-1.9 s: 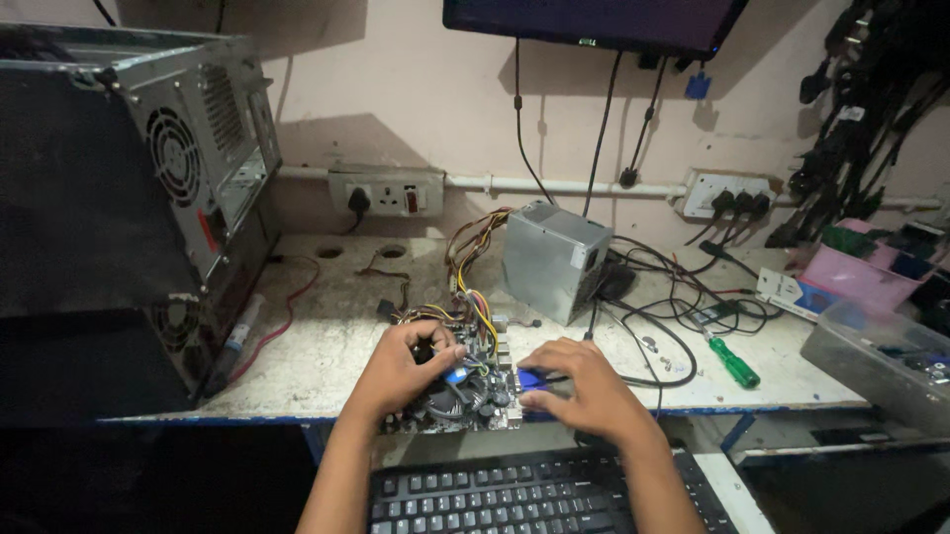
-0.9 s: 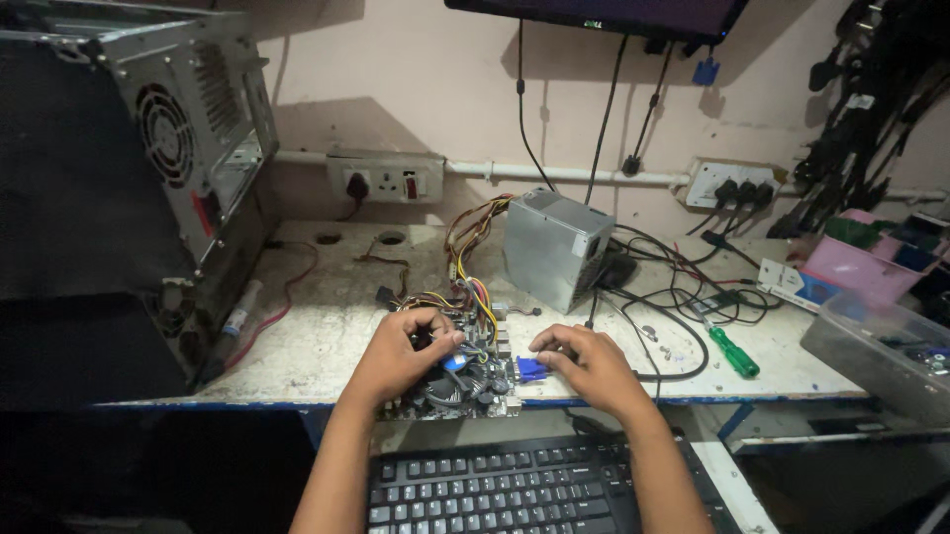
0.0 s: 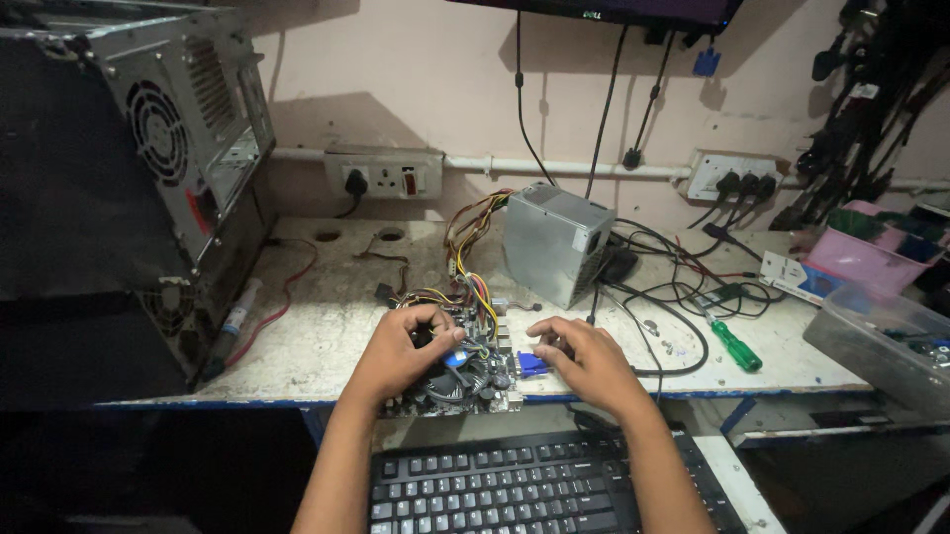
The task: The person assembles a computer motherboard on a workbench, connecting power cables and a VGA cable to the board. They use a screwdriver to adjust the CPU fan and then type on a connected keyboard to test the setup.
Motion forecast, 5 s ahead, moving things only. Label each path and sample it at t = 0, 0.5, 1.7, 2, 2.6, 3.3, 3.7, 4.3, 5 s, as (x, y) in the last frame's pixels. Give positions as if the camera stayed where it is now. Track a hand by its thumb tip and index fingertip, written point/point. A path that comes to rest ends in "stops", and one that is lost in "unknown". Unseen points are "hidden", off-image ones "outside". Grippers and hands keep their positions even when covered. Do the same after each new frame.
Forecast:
right hand: (536, 351)/(536, 335) (536, 343)/(531, 338) (537, 351)/(532, 339) (610, 328)/(629, 323) (663, 372)/(676, 368) (664, 352)/(673, 347) (548, 364)/(545, 357) (545, 359)/(544, 347) (549, 381)/(558, 369)

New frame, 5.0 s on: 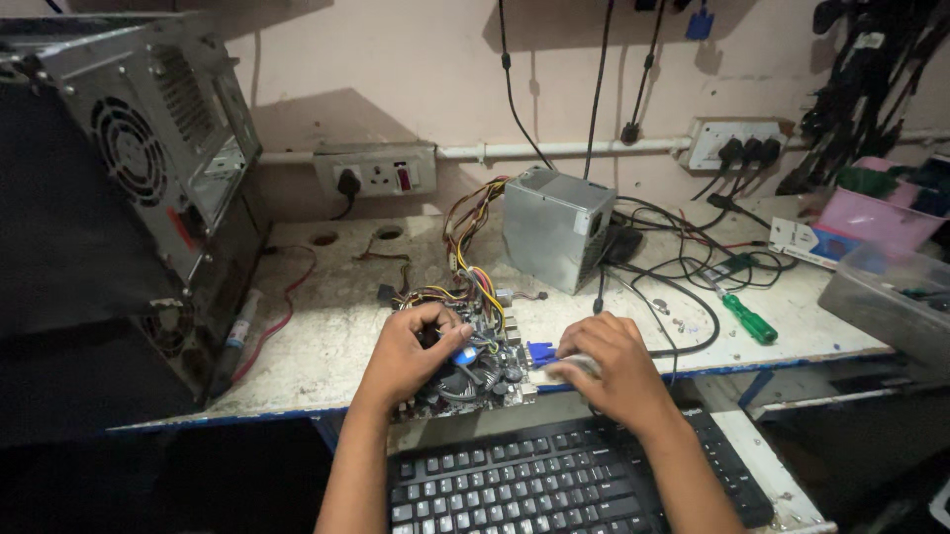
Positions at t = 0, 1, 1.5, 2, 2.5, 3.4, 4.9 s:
black power cord: (675, 352) (687, 355) (685, 355) (680, 358) (679, 357) (676, 357) (642, 215)
left hand: (466, 333)/(446, 344) (468, 333)/(447, 345) (470, 331)/(447, 344) (467, 332)/(447, 344) (468, 332)/(446, 345) (466, 332)/(445, 346) (455, 317)/(445, 297)
right hand: (556, 371)/(564, 358) (554, 371)/(571, 354) (553, 364)/(568, 356) (572, 367)/(565, 356) (556, 372)/(567, 357) (567, 365)/(561, 352) (633, 225)/(637, 200)

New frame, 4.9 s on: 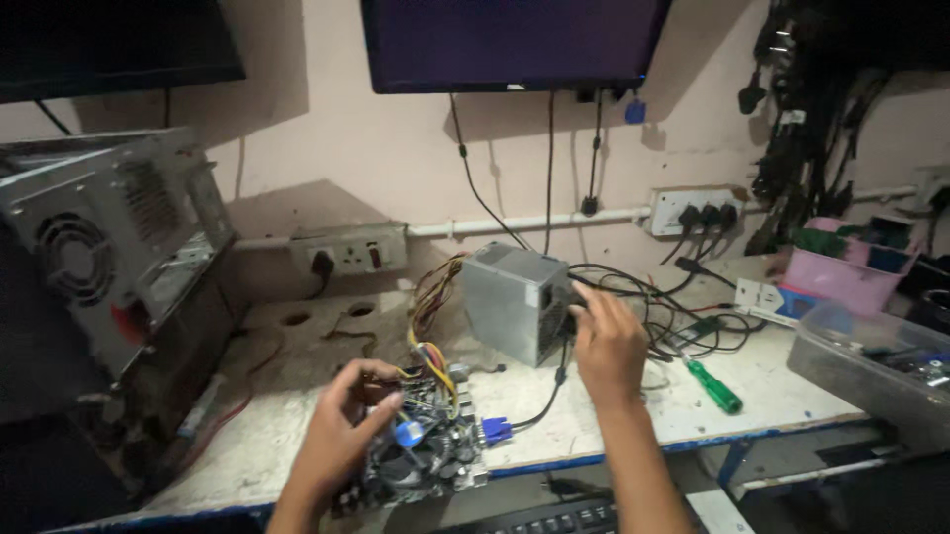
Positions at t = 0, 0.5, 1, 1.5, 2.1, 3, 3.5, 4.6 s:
green-handled screwdriver: (704, 377) (704, 377) (704, 377) (704, 377) (704, 377) (756, 347) (608, 306) (472, 329)
black power cord: (582, 301) (582, 310) (577, 311) (559, 328) (538, 320) (515, 327) stops
left hand: (401, 400)/(395, 380) (533, 282)/(512, 251) (538, 280)/(539, 264) (538, 289)/(528, 264) (368, 365)/(356, 346) (370, 366)/(380, 355) (378, 381)/(382, 361) (376, 370)/(366, 356)
right hand: (578, 309)/(579, 286) (570, 324)/(567, 299) (568, 315)/(570, 304) (558, 323)/(562, 316) (554, 328)/(559, 328) (750, 350)/(782, 354) (631, 313)/(669, 297) (481, 317)/(510, 280)

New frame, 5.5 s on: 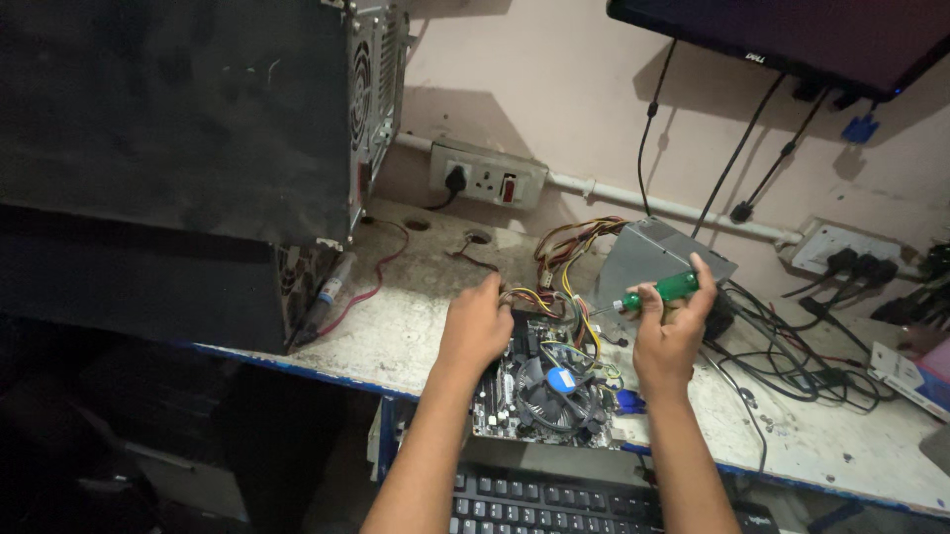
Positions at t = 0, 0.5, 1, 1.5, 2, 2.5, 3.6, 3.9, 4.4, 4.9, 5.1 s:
green-handled screwdriver: (635, 300) (624, 303) (629, 299) (628, 298) (628, 292) (690, 305) (686, 345) (669, 347) stops
left hand: (504, 306)/(497, 288) (503, 305)/(498, 291) (504, 303)/(498, 294) (502, 306)/(498, 292) (502, 305)/(498, 291) (507, 304)/(498, 287) (531, 306)/(509, 297) stops
right hand: (646, 287)/(693, 258) (626, 293)/(680, 257) (635, 291)/(685, 257) (635, 290)/(684, 256) (617, 296)/(678, 258) (702, 301)/(736, 299) (716, 332)/(728, 315) (693, 329)/(704, 308) (681, 330)/(692, 309) stops

